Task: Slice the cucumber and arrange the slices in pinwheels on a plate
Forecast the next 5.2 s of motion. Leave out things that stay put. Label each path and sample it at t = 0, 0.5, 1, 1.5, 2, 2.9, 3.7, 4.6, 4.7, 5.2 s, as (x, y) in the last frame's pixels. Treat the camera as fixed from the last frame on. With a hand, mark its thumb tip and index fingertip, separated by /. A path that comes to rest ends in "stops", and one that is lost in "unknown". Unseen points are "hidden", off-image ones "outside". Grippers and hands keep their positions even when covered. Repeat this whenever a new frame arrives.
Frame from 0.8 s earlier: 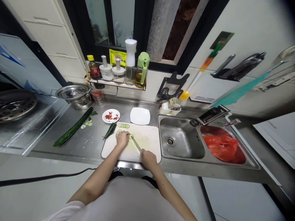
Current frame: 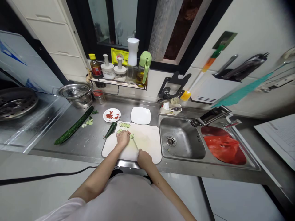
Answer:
kitchen knife: (137, 147) (136, 146) (137, 147) (137, 148) (138, 148) (144, 154) stops
cucumber slice: (132, 136) (132, 136) (132, 136) (132, 137) (132, 138) (131, 140) (118, 138) hidden hidden hidden
left hand: (128, 135)/(130, 135) (128, 135)/(130, 135) (130, 135)/(130, 135) (129, 135)/(131, 135) (129, 136)/(131, 136) (130, 139)/(129, 139) (116, 137)/(115, 139) (125, 129)/(124, 126) (126, 127)/(126, 124) (127, 126)/(127, 125)
right hand: (141, 156)/(139, 154) (140, 154)/(138, 152) (141, 155)/(139, 154) (142, 156)/(140, 155) (143, 156)/(141, 155) (148, 160)/(147, 161) (150, 159)/(148, 161) stops

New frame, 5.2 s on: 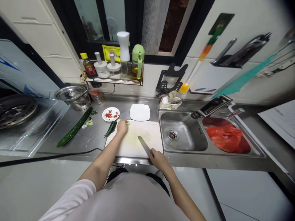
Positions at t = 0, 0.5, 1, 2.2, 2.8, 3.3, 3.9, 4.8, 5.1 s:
kitchen knife: (146, 148) (148, 147) (143, 145) (141, 142) (140, 141) (141, 143) (141, 143) (140, 139) (142, 140)
cucumber slice: (128, 123) (133, 128) (133, 133) stops
left hand: (126, 124)/(127, 122) (131, 127)/(131, 125) (129, 132)/(130, 130) stops
right hand: (151, 154)/(151, 155) (153, 153)/(152, 155) (149, 152)/(148, 152) (147, 149)/(145, 148) (146, 147)/(143, 145) (147, 150)/(145, 149) (147, 150)/(145, 149) (148, 144)/(145, 143) (149, 144)/(147, 143)

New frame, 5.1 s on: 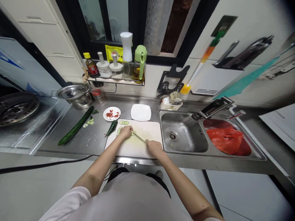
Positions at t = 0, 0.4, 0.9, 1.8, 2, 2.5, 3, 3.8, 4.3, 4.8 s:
cucumber slice: (134, 133) (134, 133) (130, 137) (118, 136) hidden hidden hidden (118, 138) stops
cucumber slice: (127, 123) (127, 123) (127, 123) (127, 123) (127, 123) (127, 122) (129, 125) (134, 133) stops
left hand: (129, 132)/(132, 131) (132, 133)/(132, 132) (130, 137)/(129, 137) (117, 136)/(117, 134) (122, 129)/(122, 127) (126, 123)/(126, 122) (127, 125)/(128, 123) (131, 132)/(132, 131) stops
right hand: (150, 144)/(147, 143) (151, 148)/(150, 148) (150, 148)/(150, 149) (149, 148)/(149, 148) (149, 147)/(149, 147) (151, 148)/(150, 149) (150, 147)/(150, 147) (149, 149)/(147, 148) (149, 150)/(147, 149) (148, 148)/(145, 147)

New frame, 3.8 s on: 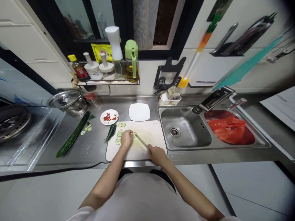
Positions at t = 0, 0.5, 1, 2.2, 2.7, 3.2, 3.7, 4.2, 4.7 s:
kitchen knife: (144, 144) (144, 144) (143, 143) (144, 145) (143, 143) (143, 143) (143, 141) (146, 144) (152, 143)
right hand: (151, 150)/(150, 149) (152, 152)/(149, 150) (150, 150)/(147, 148) (151, 153)/(149, 151) (151, 151)/(147, 148) (151, 150)/(148, 147) (151, 147)/(147, 145) (154, 149)/(151, 148) (158, 149)/(156, 149)

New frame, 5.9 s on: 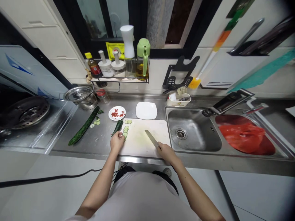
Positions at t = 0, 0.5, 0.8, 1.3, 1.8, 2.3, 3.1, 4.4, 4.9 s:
cucumber slice: (130, 122) (130, 122) (130, 122) (141, 132) stops
left hand: (122, 136)/(122, 134) (129, 123)/(128, 121) (129, 123)/(130, 121) (138, 132)/(139, 130) stops
right hand: (159, 147)/(158, 148) (161, 147)/(160, 146) (162, 148)/(162, 148) (159, 147)/(159, 147) (158, 151)/(156, 151) (159, 150)/(157, 149) (156, 146)/(153, 144) (156, 147)/(153, 145) (157, 145)/(153, 143)

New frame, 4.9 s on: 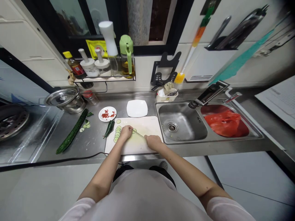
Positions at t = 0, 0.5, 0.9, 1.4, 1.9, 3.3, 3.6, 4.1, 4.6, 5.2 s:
kitchen knife: (142, 136) (150, 135) (150, 137) (146, 137) (146, 137) (150, 137) (148, 139) (143, 140) (142, 140) (140, 138)
cucumber slice: (134, 131) (134, 131) (132, 133) (119, 139) (116, 141) hidden (115, 142) stops
cucumber slice: (118, 121) (118, 121) (118, 121) (118, 121) (118, 121) hidden (134, 130) stops
left hand: (131, 131)/(133, 130) (132, 131)/(132, 130) (131, 133)/(131, 133) (117, 140)/(117, 140) (113, 142)/(113, 141) unknown
right hand: (150, 140)/(146, 139) (155, 141)/(155, 141) (155, 143)/(155, 143) (152, 142)/(151, 142) (151, 142)/(151, 142) (155, 143)/(155, 143) (153, 144)/(153, 144) (150, 145)/(149, 145) (149, 145)/(147, 145) (147, 143)/(144, 142)

